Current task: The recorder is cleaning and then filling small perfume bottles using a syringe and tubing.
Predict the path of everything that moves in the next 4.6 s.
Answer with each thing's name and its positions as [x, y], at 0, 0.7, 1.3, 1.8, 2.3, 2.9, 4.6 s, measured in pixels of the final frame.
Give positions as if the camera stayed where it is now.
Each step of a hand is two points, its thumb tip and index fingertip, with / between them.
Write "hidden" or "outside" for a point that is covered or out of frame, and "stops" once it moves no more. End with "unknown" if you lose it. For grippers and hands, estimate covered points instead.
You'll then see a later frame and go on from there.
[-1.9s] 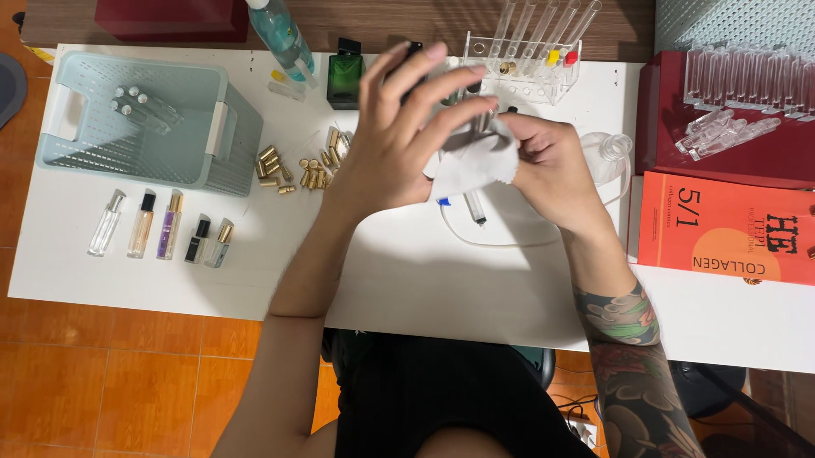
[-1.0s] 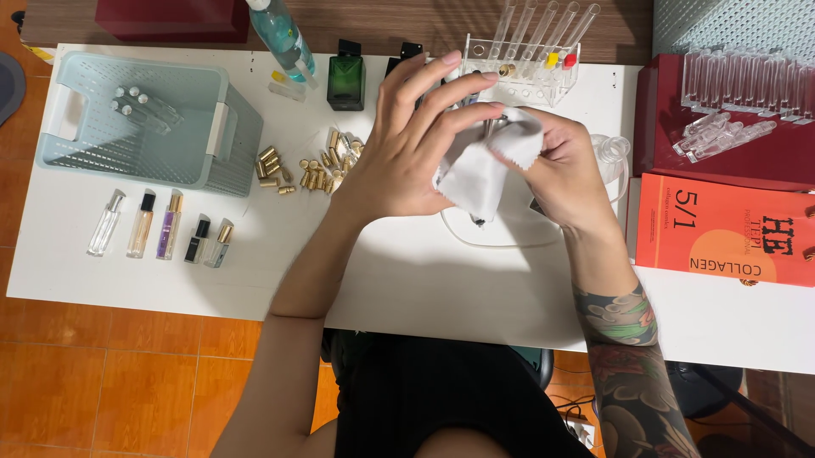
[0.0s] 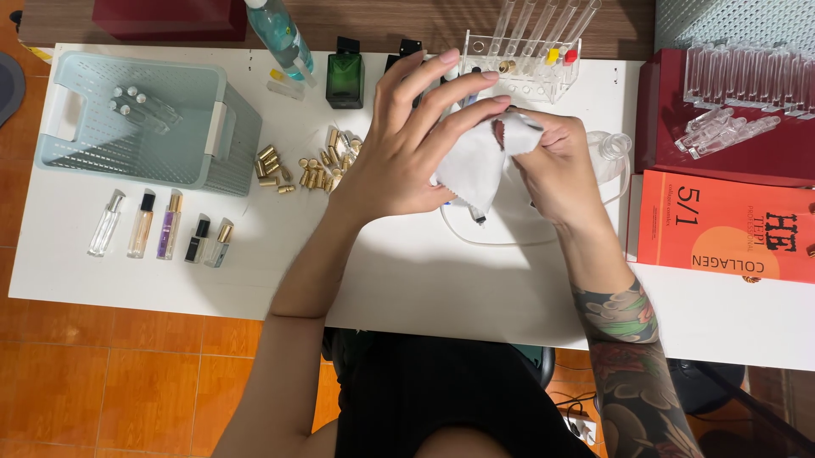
white cleaning cloth: [485, 155] [477, 159] [478, 158] [473, 165] [469, 176] [473, 174] [529, 206]
slim glass perfume bottle with silver cap: [492, 118] [484, 113] [489, 112] [479, 118] [474, 129] [477, 143] [504, 181]
left hand: [483, 173]/[499, 102] [482, 160]/[485, 86] [465, 165]/[487, 97] [477, 164]/[475, 92] [447, 154]/[466, 107] [463, 164]/[469, 116] [493, 203]/[499, 161]
right hand: [502, 137]/[489, 127] [493, 142]/[480, 128] [496, 138]/[480, 126] [489, 150]/[476, 142] [478, 168]/[467, 152] [476, 167]/[473, 153] [538, 192]/[521, 182]

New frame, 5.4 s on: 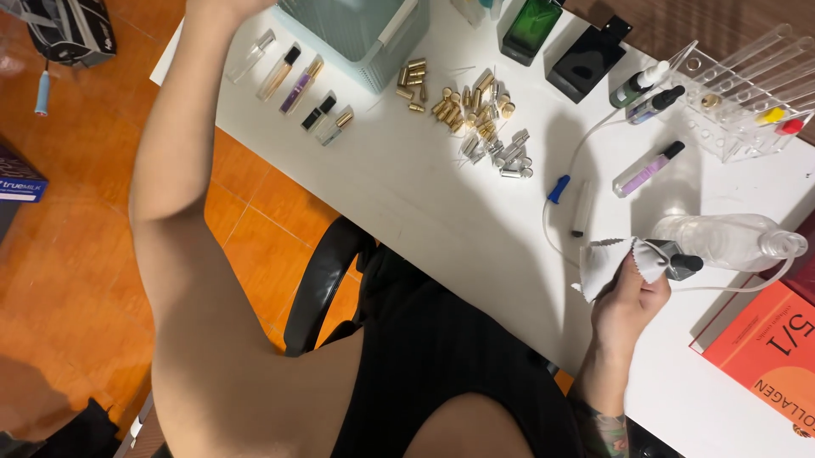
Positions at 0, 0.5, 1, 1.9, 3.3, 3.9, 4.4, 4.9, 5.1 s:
white cleaning cloth: [616, 263] [622, 270] [633, 300] [713, 302] stops
plastic syringe: [581, 207] [581, 207] [581, 207] [581, 207] [726, 208] [703, 201] [702, 199] [682, 201] [678, 204]
clear tubing with blue connector: [558, 190] [558, 190] [558, 190] [606, 195] [626, 160] [613, 154] [612, 160] [620, 168] [619, 173]
right hand: [633, 256]/[623, 252] [641, 265]/[630, 264] [634, 300]/[639, 284] [683, 317]/[690, 291] [730, 200]/[773, 182] [703, 191]/[735, 183] [703, 188]/[736, 184] [679, 191]/[717, 190] [676, 191]/[715, 192]

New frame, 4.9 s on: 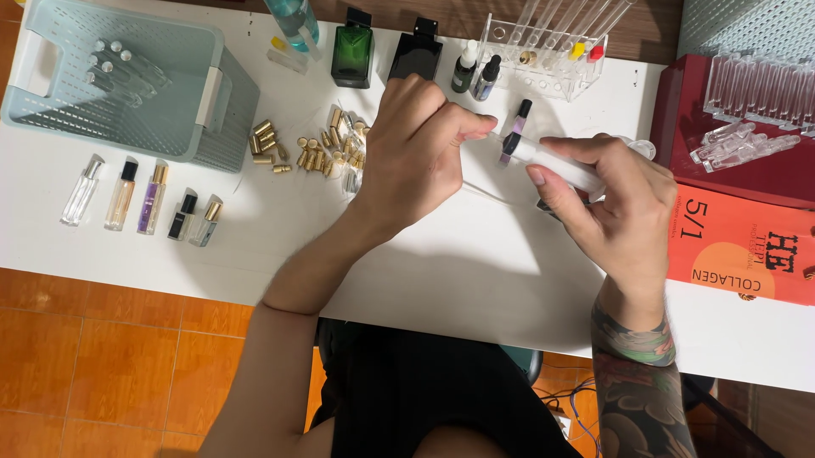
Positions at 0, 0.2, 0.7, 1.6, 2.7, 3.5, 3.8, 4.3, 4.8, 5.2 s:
plastic syringe: [554, 163] [553, 166] [576, 157] [737, 139] [537, 184] [494, 215] [495, 220] [498, 215] [525, 203] [539, 202]
clear tubing with blue connector: [462, 184] [464, 189] [441, 162] [494, 121] [402, 156] [419, 123] [426, 127] [428, 118] [434, 122] [428, 131]
left hand: [460, 121]/[482, 122] [460, 123]/[484, 124] [489, 128]/[503, 110] [495, 133]/[515, 106] [501, 156]/[544, 163] [475, 151]/[509, 179] [471, 145]/[501, 176] [476, 140]/[509, 171] [491, 135]/[539, 149] [484, 141]/[516, 150]
right hand: [534, 170]/[563, 157] [532, 171]/[562, 159] [557, 161]/[581, 147] [718, 131]/[740, 124] [558, 204]/[578, 185] [502, 247]/[506, 253] [500, 266]/[504, 269] [503, 270]/[507, 272] [537, 266]/[544, 271] [583, 259]/[599, 263]

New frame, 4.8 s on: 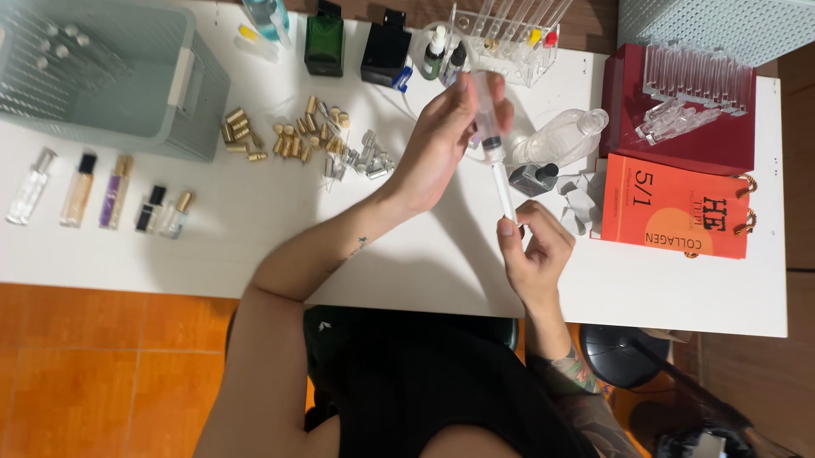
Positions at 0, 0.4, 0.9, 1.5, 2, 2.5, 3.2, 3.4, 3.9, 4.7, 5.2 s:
plastic syringe: [493, 146] [501, 143] [523, 132] [646, 80] [628, 85] [617, 89] [615, 109] [620, 130] [484, 146] [484, 143] [500, 124]
clear tubing with blue connector: [402, 79] [431, 76] [456, 67] [529, 218] [486, 208] [490, 198] [471, 206] [492, 180] [523, 110] [535, 42] [519, 53]
left hand: [460, 81]/[502, 97] [454, 88]/[481, 100] [461, 80]/[496, 82] [520, 138]/[533, 107] [506, 134]/[507, 128] [507, 126]/[516, 128] [505, 139]/[506, 172] [503, 147]/[497, 184] [358, 18]/[386, 35] [447, 85]/[459, 57] [436, 66]/[447, 62]
right hand: [502, 218]/[508, 224] [543, 203]/[556, 207] [559, 197]/[584, 189] [718, 72]/[673, 75] [748, 96]/[634, 125] [721, 74]/[633, 114] [740, 103]/[631, 130] [752, 125]/[654, 150] [449, 184]/[455, 116] [450, 155]/[451, 113] [459, 129]/[454, 112]

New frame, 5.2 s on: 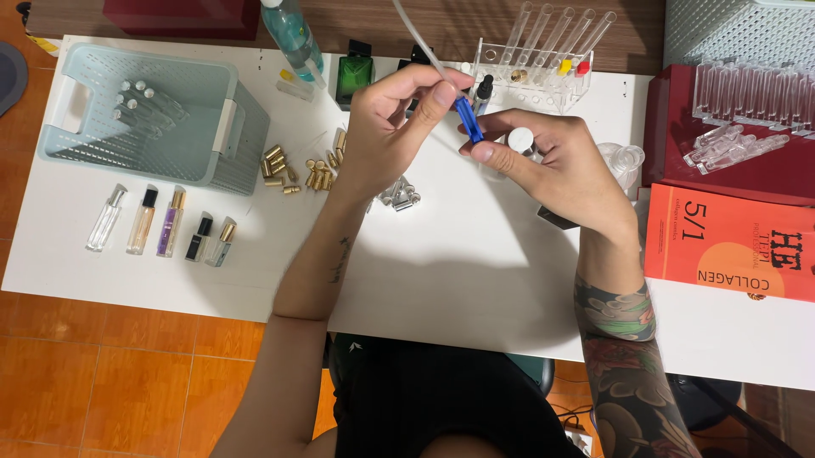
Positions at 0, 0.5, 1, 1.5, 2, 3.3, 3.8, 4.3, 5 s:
plastic syringe: [522, 144] [519, 139] [774, 114] [702, 114] [660, 113] [678, 112] hidden hidden [596, 161]
clear tubing with blue connector: [467, 120] [472, 130] [480, 203] [471, 176] [464, 199] stops
left hand: [450, 94]/[464, 87] [466, 121]/[464, 121] [454, 152]/[464, 164] [467, 161]/[477, 148] [464, 178]/[474, 159] [470, 172]/[476, 156] [442, 126]/[435, 153] [446, 92]/[448, 107] [539, 170]/[561, 101]
right hand: [479, 151]/[476, 133] [473, 141]/[477, 145] [730, 99]/[687, 109] [766, 90]/[711, 116] [777, 78]/[718, 120] [775, 81]/[727, 121] unknown

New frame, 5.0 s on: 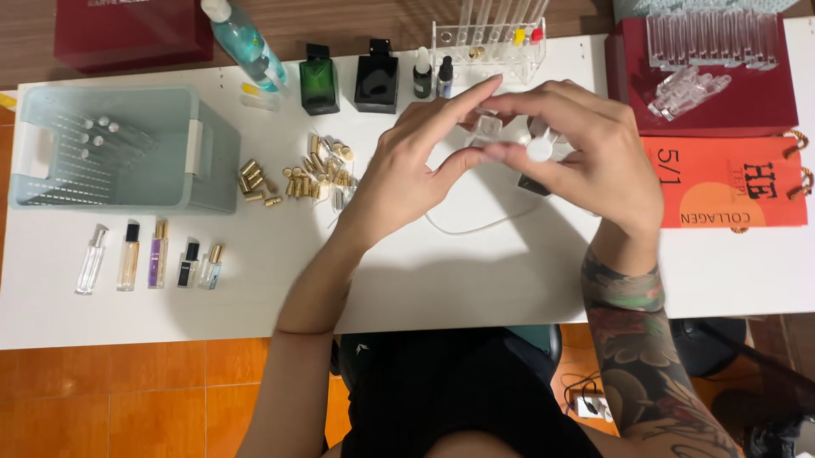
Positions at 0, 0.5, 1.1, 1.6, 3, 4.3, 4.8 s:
plastic syringe: [540, 142] [601, 63] [566, 68] [560, 70] [613, 64] [703, 50] [699, 42]
clear tubing with blue connector: [427, 214] [427, 214] [427, 214] [427, 214] [427, 214] [427, 214] [405, 183]
uncapped clear glass vial: [486, 129] [486, 130] [497, 138] [494, 137] [466, 141] [447, 183] [447, 183]
left hand: [490, 159]/[493, 90] [498, 159]/[489, 83] [507, 167]/[493, 116] [505, 166]/[487, 125] [476, 160]/[464, 129] [410, 111]/[405, 111] [421, 118]/[411, 105]
right hand: [499, 156]/[502, 106] [622, 52]/outside [594, 54]/outside [576, 47]/outside [640, 42]/outside [786, 37]/[732, 2] [781, 17]/outside

